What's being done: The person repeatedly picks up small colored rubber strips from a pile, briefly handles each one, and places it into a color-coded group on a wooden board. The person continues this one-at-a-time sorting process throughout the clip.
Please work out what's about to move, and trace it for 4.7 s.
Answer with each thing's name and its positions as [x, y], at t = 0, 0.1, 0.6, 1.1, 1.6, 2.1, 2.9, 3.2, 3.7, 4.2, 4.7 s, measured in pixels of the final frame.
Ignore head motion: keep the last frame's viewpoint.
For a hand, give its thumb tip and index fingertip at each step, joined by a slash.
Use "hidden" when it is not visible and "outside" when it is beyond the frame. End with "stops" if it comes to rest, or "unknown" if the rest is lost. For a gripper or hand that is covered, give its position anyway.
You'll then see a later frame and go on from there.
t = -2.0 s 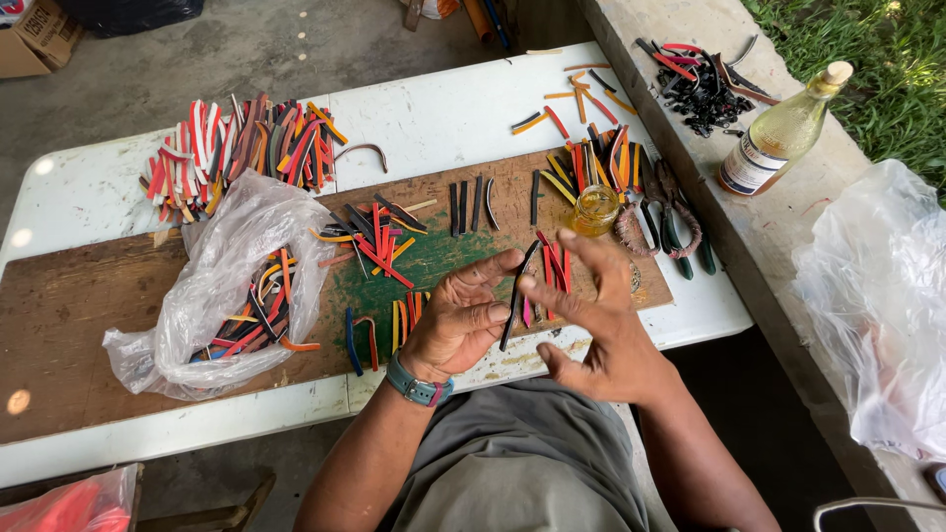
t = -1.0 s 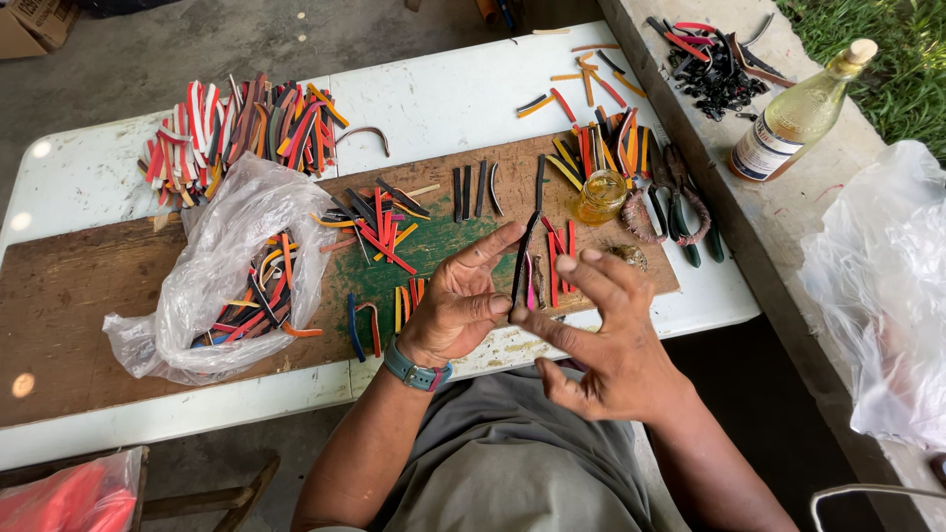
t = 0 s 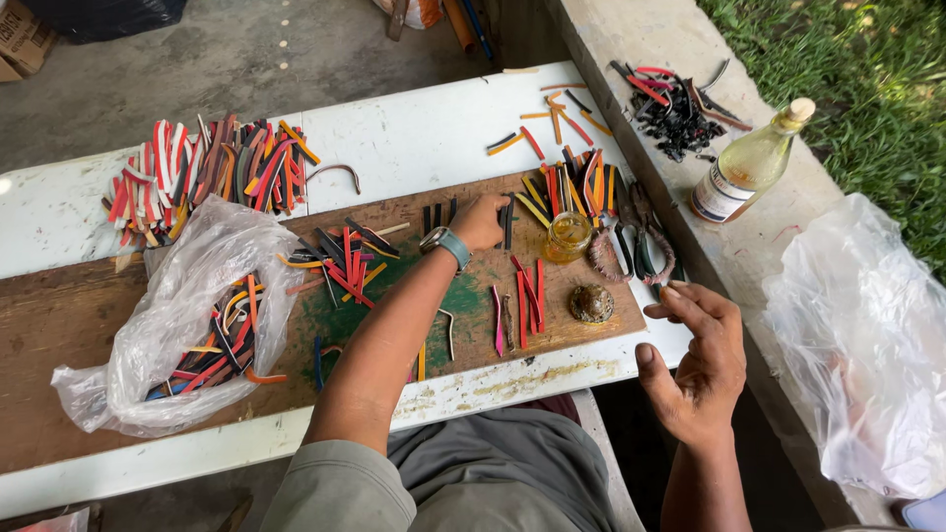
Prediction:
black rubber strip: hidden hidden hidden hidden hidden [373, 226] [469, 352] [470, 350] [469, 351] [467, 350] [457, 334]
left hand: [498, 229]/[505, 209] [496, 229]/[495, 206] [368, 213]/[375, 204] [365, 238]/[369, 237] [356, 225]/[360, 215] [371, 243]/[374, 227] [459, 354]/[468, 297] [459, 355]/[470, 298] [459, 355]/[471, 299] [458, 356]/[469, 300] [450, 344]/[454, 299]
right hand: [638, 341]/[668, 294] [630, 324]/[656, 282] [583, 263]/[580, 238] [588, 272]/[572, 238] [582, 270]/[563, 236] [571, 295]/[564, 255] [503, 380]/[497, 301] [500, 385]/[491, 321] [498, 391]/[486, 333] [492, 391]/[477, 341] [513, 417]/[500, 342]

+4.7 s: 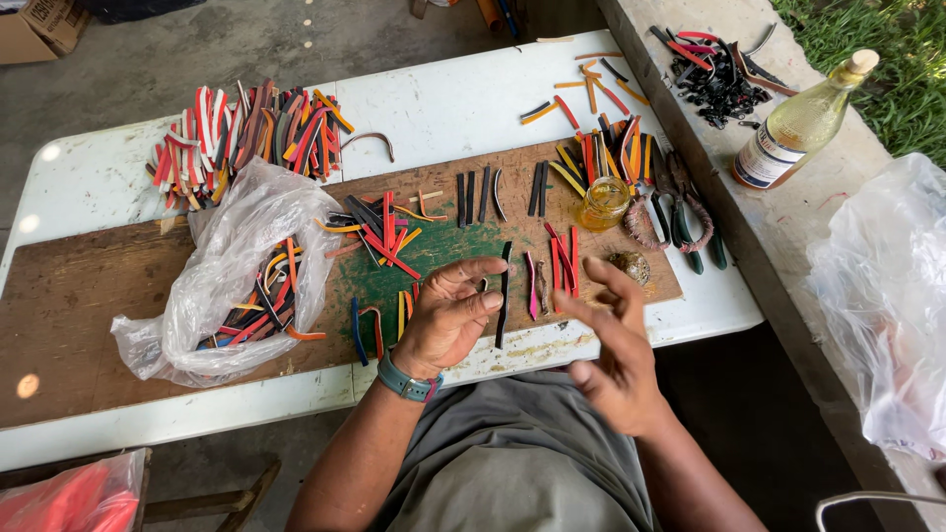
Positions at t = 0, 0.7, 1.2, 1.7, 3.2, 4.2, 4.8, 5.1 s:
black rubber strip: [504, 294] [509, 282] [508, 278] [503, 276] [521, 291] [537, 173] [523, 190] [523, 190]
left hand: [498, 303]/[502, 260] [503, 306]/[505, 244] [497, 311]/[503, 238] [495, 307]/[499, 244] [506, 323]/[517, 259] [519, 191]/[523, 159] [385, 194]/[384, 196] [367, 210]/[379, 203]
right hand: [566, 370]/[552, 299] [532, 367]/[522, 295] [539, 385]/[522, 327] [580, 317]/[582, 278] [565, 307]/[548, 259] [685, 269]/[721, 223] [632, 241]/[632, 199] [621, 242]/[614, 205]

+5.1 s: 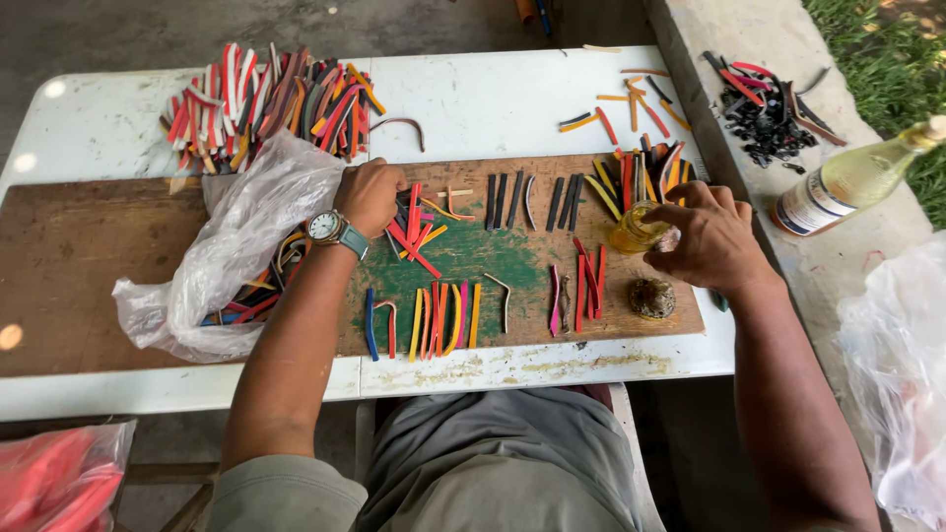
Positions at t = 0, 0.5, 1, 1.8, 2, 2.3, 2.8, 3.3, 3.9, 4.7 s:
black rubber strip with white edge: hidden hidden [400, 182] [540, 284] [561, 299] [563, 305] [562, 306] [558, 304] [545, 284] [554, 275]
left hand: [389, 195]/[401, 189] [380, 198]/[382, 199] [401, 183]/[390, 162] [523, 288]/[538, 238] [543, 304]/[563, 250] [545, 307]/[566, 253] [543, 310]/[564, 256] [542, 310]/[563, 255] [533, 292]/[540, 256] [540, 311]/[551, 243]
right hand: [649, 262]/[647, 223] [646, 267]/[638, 227] [658, 269]/[640, 230] [643, 328]/[623, 262] [631, 357]/[598, 272] [613, 344]/[603, 258] [594, 331]/[603, 263] [579, 356]/[581, 295] [584, 377]/[584, 313] [563, 371]/[562, 310]

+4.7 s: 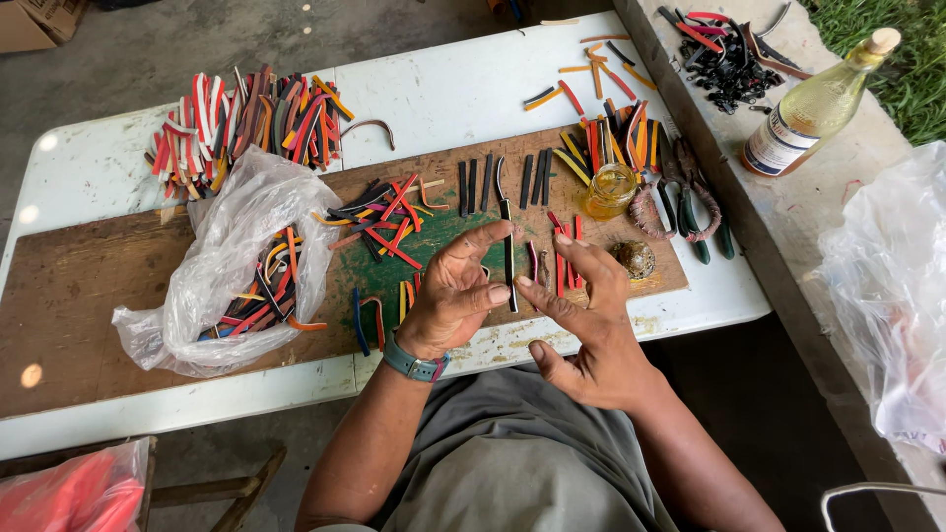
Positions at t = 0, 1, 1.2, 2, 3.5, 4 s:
black rubber strip with white edge: [508, 256] [507, 257] [509, 260] [500, 276] [501, 175] [501, 175]
left hand: [505, 294]/[508, 226] [502, 299]/[506, 225] [503, 305]/[511, 230] [493, 318]/[503, 242] [414, 139]/[413, 121] [365, 193]/[368, 195]
right hand: [534, 350]/[524, 289] [532, 363]/[527, 318] [539, 379]/[523, 331] [545, 371]/[539, 320] [633, 222]/[645, 189] [627, 217]/[628, 198]

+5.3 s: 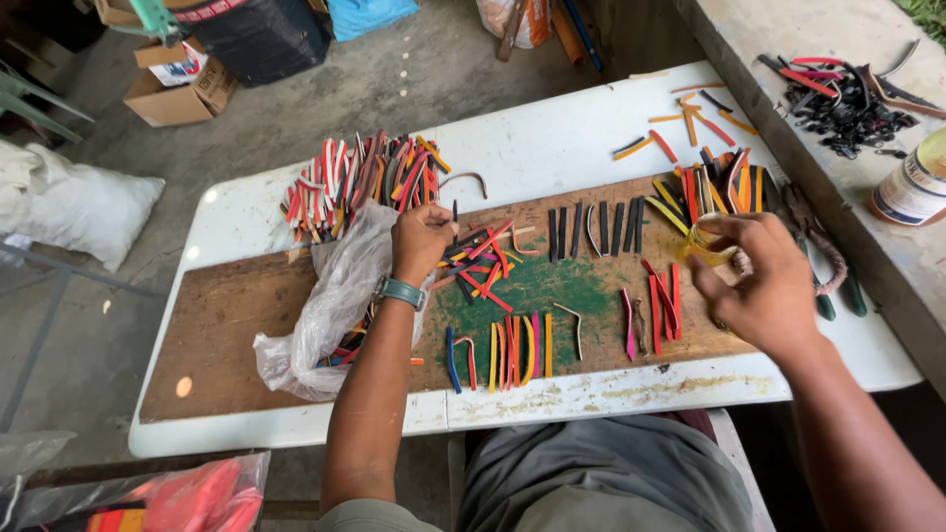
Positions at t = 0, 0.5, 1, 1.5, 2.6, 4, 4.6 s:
black rubber strip with pale edge: [455, 223] [461, 279] [498, 306] [574, 348] [583, 340] [579, 310] [586, 308]
left hand: [452, 225]/[445, 216] [465, 263]/[462, 249] [493, 298]/[490, 273] [566, 346]/[568, 303] [579, 338]/[578, 303] [583, 344]/[574, 277] [591, 352]/[584, 281]
right hand: [686, 265]/[700, 226] [496, 263]/[515, 212] [556, 272]/[552, 214] [619, 396]/[598, 312] [623, 389]/[619, 318] [621, 415]/[611, 351] [610, 363]/[640, 296]

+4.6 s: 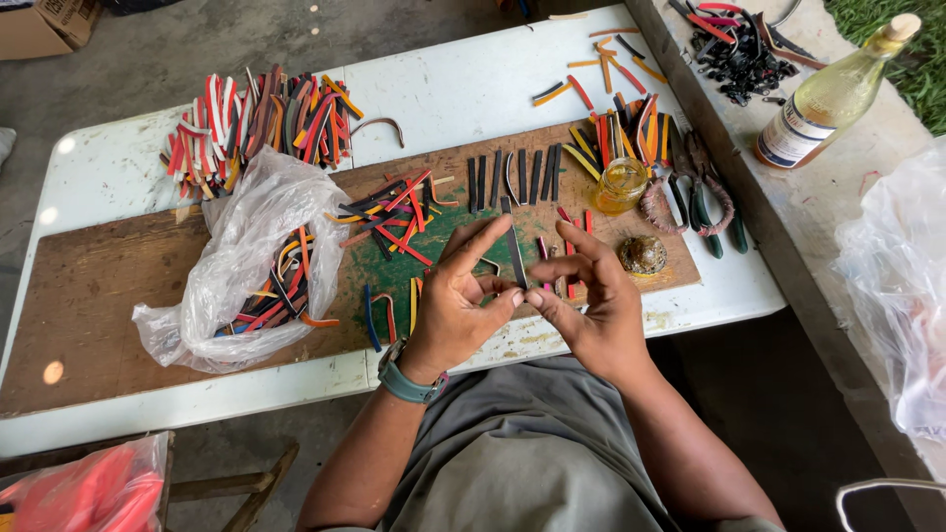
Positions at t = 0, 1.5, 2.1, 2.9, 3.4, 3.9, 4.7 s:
black rubber strip with pale edge: [514, 248] [522, 272] [519, 270] [489, 282] [477, 192] stops
left hand: [517, 291]/[506, 217] [513, 316]/[517, 233] [507, 316]/[512, 231] [473, 321]/[477, 246] [471, 202]/[469, 163] [431, 175]/[426, 142] [390, 161]/[376, 140]
right hand: [536, 301]/[565, 232] [559, 342]/[535, 320] [560, 390]/[538, 363] [611, 265]/[622, 222] [678, 276]/[694, 243] [695, 277]/[724, 241] [731, 277]/[748, 236]

